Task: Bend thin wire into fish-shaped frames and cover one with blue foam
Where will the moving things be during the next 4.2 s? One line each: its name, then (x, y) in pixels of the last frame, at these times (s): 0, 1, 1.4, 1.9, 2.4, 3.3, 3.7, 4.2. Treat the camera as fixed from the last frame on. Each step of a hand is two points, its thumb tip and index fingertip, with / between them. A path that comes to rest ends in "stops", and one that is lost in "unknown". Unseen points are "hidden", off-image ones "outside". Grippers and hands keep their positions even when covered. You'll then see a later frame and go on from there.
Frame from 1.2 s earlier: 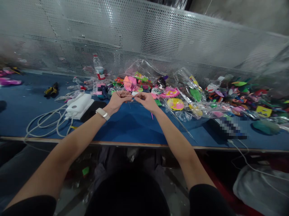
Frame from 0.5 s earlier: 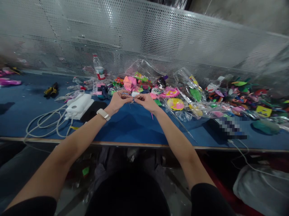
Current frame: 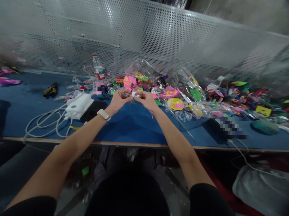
left hand: (135, 97)/(131, 94) (137, 98)/(133, 97) (136, 98)/(134, 96) (135, 99)/(134, 96) (136, 100)/(133, 95) (136, 99)/(134, 99) stops
right hand: (133, 98)/(135, 96) (133, 98)/(137, 87) stops

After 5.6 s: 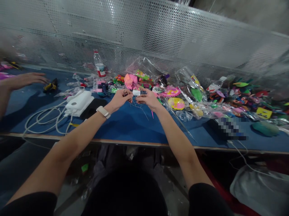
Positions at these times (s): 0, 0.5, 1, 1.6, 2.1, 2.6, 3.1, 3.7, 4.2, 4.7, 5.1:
right hand: (134, 99)/(138, 87) (135, 99)/(138, 88) (134, 99)/(139, 87) (136, 99)/(139, 86) (136, 100)/(139, 88) (136, 102)/(137, 89) (135, 99)/(137, 90) (133, 95)/(137, 88) (132, 96)/(138, 83) (133, 94)/(140, 80) (135, 96)/(139, 83)

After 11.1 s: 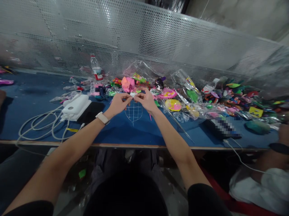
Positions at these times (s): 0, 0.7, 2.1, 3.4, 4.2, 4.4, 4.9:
thin wire frame with white tab: (134, 110) (134, 110) (139, 102) (138, 102) (134, 111) stops
left hand: (133, 98)/(132, 102) (134, 99)/(133, 103) (138, 112)/(136, 107) (138, 111)/(135, 103) (133, 97)/(131, 97) stops
right hand: (131, 96)/(137, 87) (132, 98)/(137, 89) (141, 90)/(144, 88) (139, 89)/(144, 89) (131, 96)/(133, 99) stops

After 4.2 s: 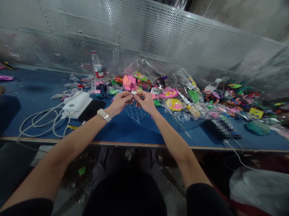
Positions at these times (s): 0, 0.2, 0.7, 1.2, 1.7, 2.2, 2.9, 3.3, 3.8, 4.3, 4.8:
right hand: (132, 94)/(135, 97) (132, 94)/(135, 97) (132, 95)/(136, 98) (133, 94)/(136, 99) (132, 94)/(136, 99) (131, 94)/(136, 98) (131, 95)/(136, 99) (130, 95)/(135, 98) (131, 94)/(135, 97) (132, 93)/(134, 94) (131, 94)/(132, 92)

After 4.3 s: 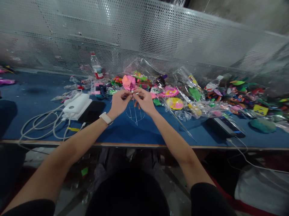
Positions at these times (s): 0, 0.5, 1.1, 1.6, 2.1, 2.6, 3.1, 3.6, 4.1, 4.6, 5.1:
thin wire frame with white tab: (135, 110) (136, 110) (138, 107) (139, 108) (140, 108) (140, 107) (138, 107) (138, 107) (136, 105) (135, 101) (135, 100)
left hand: (134, 96)/(133, 95) (132, 96)/(133, 95) (135, 96)/(132, 99) (136, 98)/(133, 98) (136, 99)/(134, 100) (135, 100)/(133, 100) (132, 98)/(131, 98) (131, 98)/(130, 98) (132, 98)/(130, 97) (133, 100)/(131, 100) (134, 103)/(132, 102)
right hand: (131, 93)/(133, 94) (130, 94)/(131, 92) (133, 94)/(132, 95) (134, 96)/(132, 94) (135, 98)/(133, 94) (134, 98)/(134, 96) (134, 97)/(133, 95) (133, 98)/(132, 95) (132, 98)/(130, 95) (133, 99)/(130, 100) (133, 100)/(131, 101)

